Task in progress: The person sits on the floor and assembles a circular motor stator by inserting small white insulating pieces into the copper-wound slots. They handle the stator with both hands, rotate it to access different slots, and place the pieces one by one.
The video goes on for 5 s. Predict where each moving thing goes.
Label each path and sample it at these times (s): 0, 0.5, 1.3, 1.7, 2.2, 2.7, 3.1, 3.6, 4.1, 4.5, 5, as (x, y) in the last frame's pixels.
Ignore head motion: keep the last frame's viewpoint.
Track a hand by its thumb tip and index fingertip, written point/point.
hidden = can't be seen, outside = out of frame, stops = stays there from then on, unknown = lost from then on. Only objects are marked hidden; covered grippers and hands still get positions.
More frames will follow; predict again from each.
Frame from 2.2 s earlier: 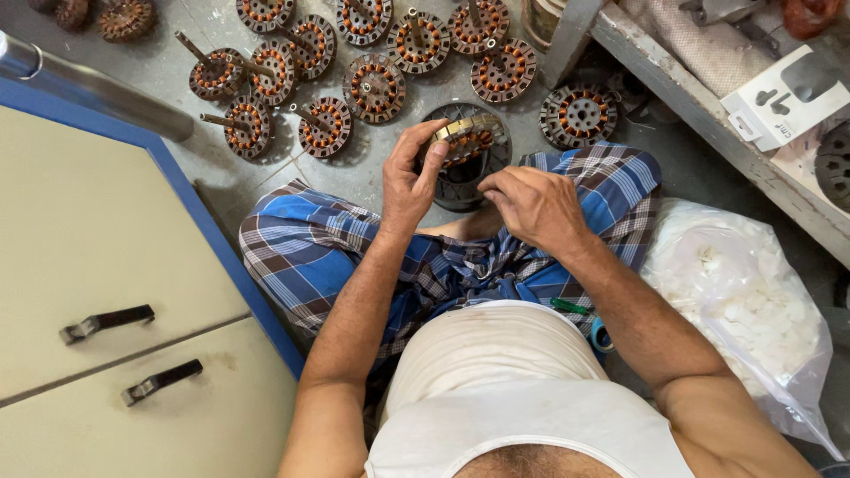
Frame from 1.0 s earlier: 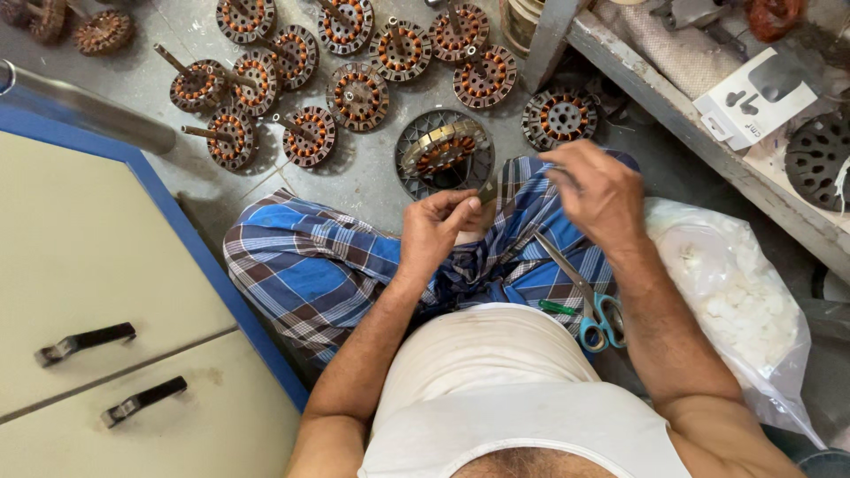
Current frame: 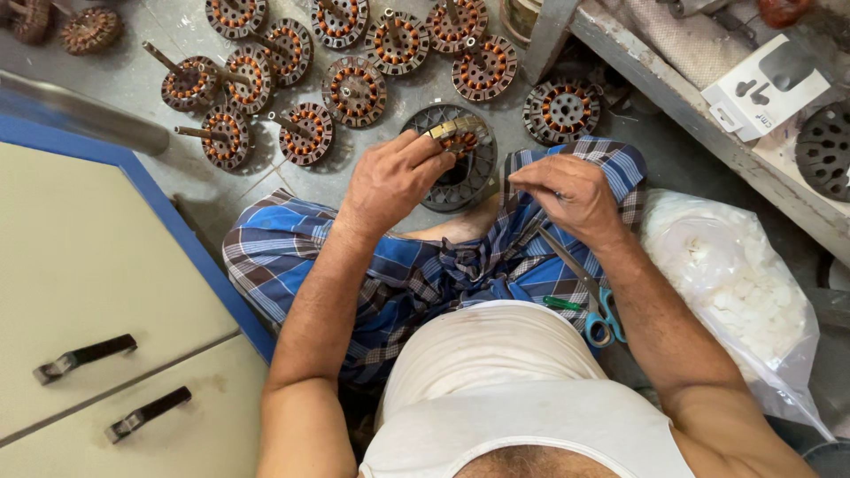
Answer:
copper-wound motor stator: (450, 137) (452, 137) (460, 139) (460, 141) (459, 142) (459, 142) (465, 144) stops
left hand: (439, 171)/(449, 159) (445, 164)/(453, 149) (453, 160)/(455, 150) (453, 163)/(442, 148) (453, 162)/(434, 149) (444, 171)/(456, 155) (447, 175)/(461, 155) (457, 172)/(465, 157) stops
right hand: (521, 187)/(514, 178) (523, 199)/(515, 186) (471, 160)/(473, 151) (472, 160)/(474, 157) (476, 158)/(478, 161) (478, 160)/(479, 161) (481, 163)/(484, 161) (480, 169)/(485, 163) (484, 182)/(492, 164) (479, 176)/(482, 186) (483, 173)/(486, 161)

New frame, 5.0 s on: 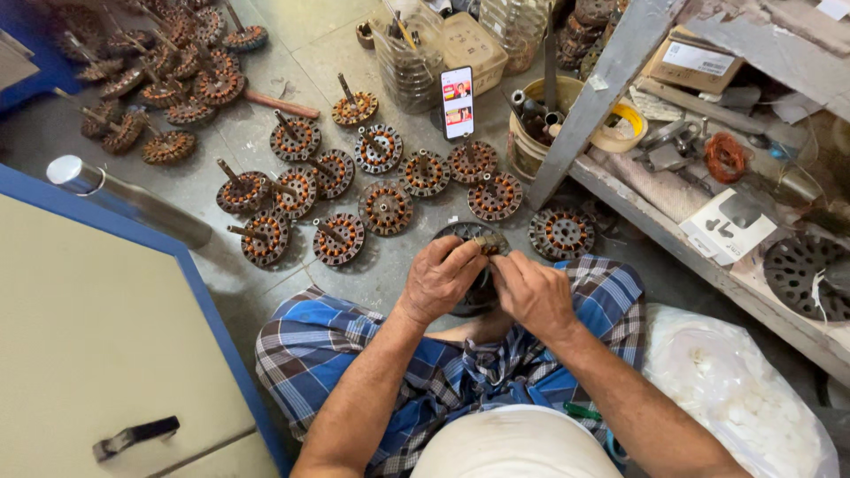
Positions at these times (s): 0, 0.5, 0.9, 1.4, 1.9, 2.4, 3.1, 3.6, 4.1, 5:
right hand: (495, 271)/(498, 261) (495, 264)/(505, 260) (484, 272)/(485, 275) (488, 274)/(492, 269) (487, 280)/(495, 270) (488, 282)/(501, 274) (489, 269)/(492, 272) stops

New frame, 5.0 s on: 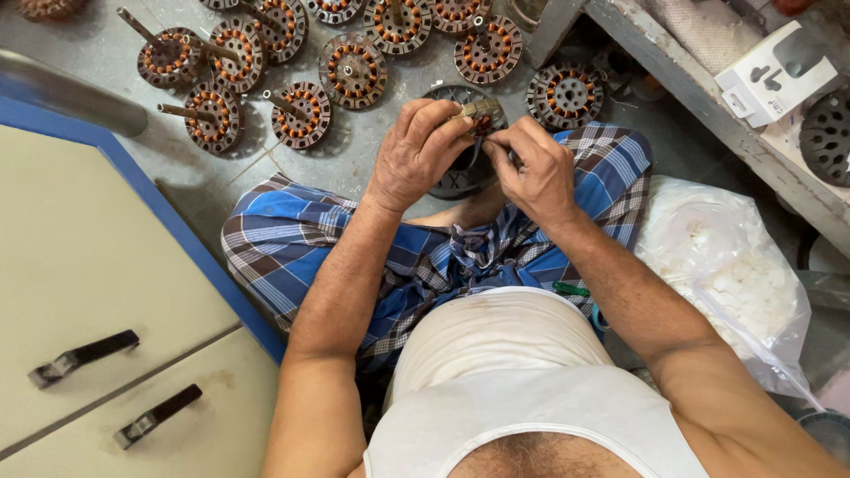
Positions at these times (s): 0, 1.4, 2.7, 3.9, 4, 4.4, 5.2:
right hand: (487, 145)/(492, 141) (485, 143)/(493, 137) (483, 139)/(486, 139) (484, 136)/(488, 137) (480, 138)/(479, 154) (481, 147)/(495, 134) (484, 146)/(492, 136)

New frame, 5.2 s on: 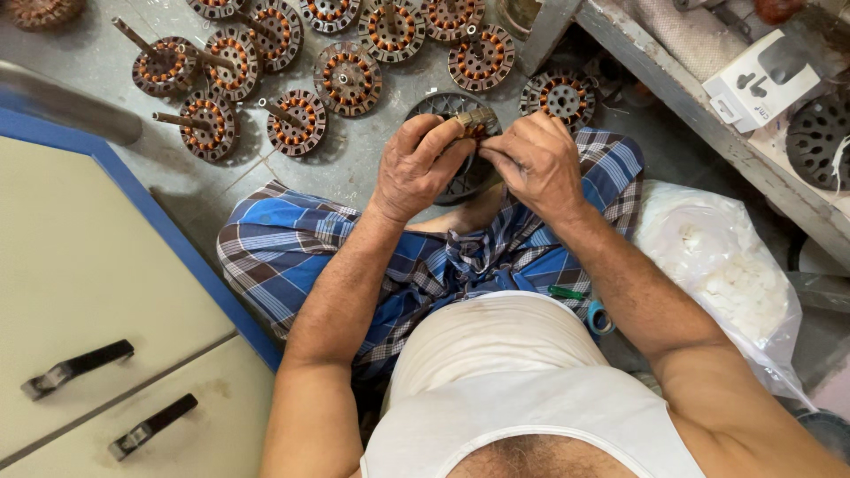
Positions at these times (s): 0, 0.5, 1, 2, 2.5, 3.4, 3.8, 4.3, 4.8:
copper-wound motor stator: (469, 127) (464, 131) (460, 132) (460, 134) (456, 135) (461, 128) (469, 133) (455, 141) (474, 149)
left hand: (462, 152)/(470, 142) (460, 151)/(459, 149) (458, 151)/(455, 148) (426, 120)/(432, 110) (437, 125)/(444, 120) (439, 124)/(444, 117) (441, 140)/(443, 124) (467, 170)/(443, 142) (466, 172)/(465, 108)
right hand: (482, 155)/(489, 146) (479, 106)/(487, 100) (451, 100)/(460, 86) (493, 142)/(496, 121) (484, 144)/(462, 134) (478, 149)/(465, 136) (493, 142)/(499, 106) (465, 126)/(451, 98) (483, 162)/(478, 153)

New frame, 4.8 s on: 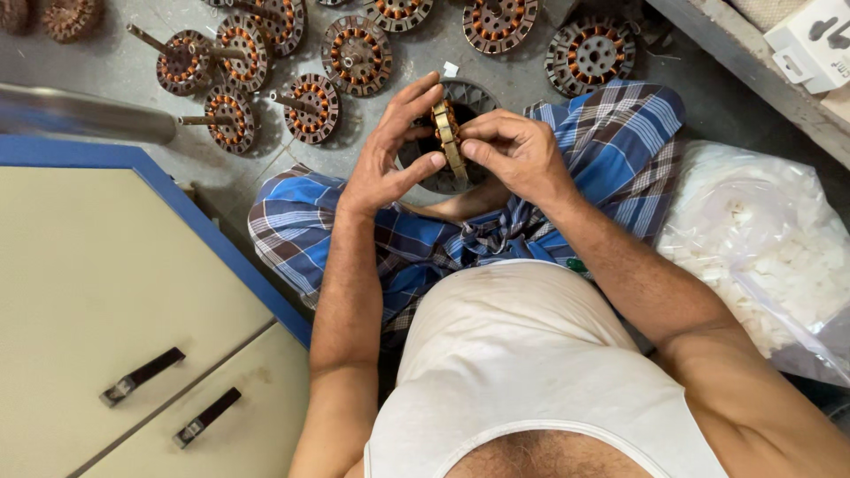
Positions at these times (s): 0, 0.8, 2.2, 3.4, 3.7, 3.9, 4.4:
copper-wound motor stator: (449, 138) (452, 139) (467, 138) (440, 125) stops
small white insulating piece: hidden hidden hidden hidden (577, 191) (502, 194) (473, 195)
left hand: (445, 161)/(439, 91) (445, 156)/(441, 94) (472, 193)/(435, 93) (402, 132)/(394, 91) (468, 178)/(462, 161) (499, 209)/(492, 190) (464, 209)/(462, 199)
right hand: (469, 146)/(464, 136) (470, 133)/(463, 133) (776, 253)/(778, 240) (735, 200)/(736, 193) (580, 201)/(586, 159) (513, 197)/(511, 153) (488, 196)/(482, 185)

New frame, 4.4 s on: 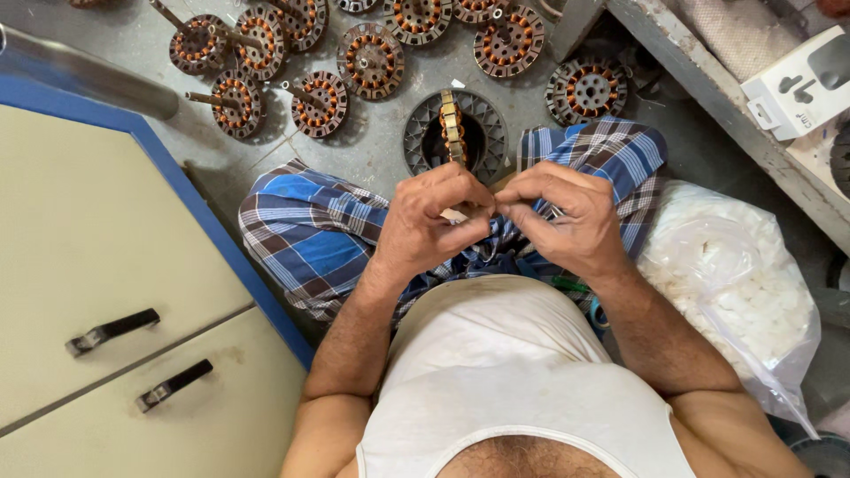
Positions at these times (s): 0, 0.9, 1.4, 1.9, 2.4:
copper-wound motor stator: (453, 129) (462, 141) stops
small white insulating piece: (494, 202) (475, 144) (480, 142) (477, 146) hidden
left hand: (484, 215)/(484, 204) (490, 186)/(463, 94) (472, 177)/(464, 95) (461, 149)/(466, 98) (465, 152)/(467, 103)
right hand: (508, 205)/(504, 193) (482, 150)/(481, 137) stops

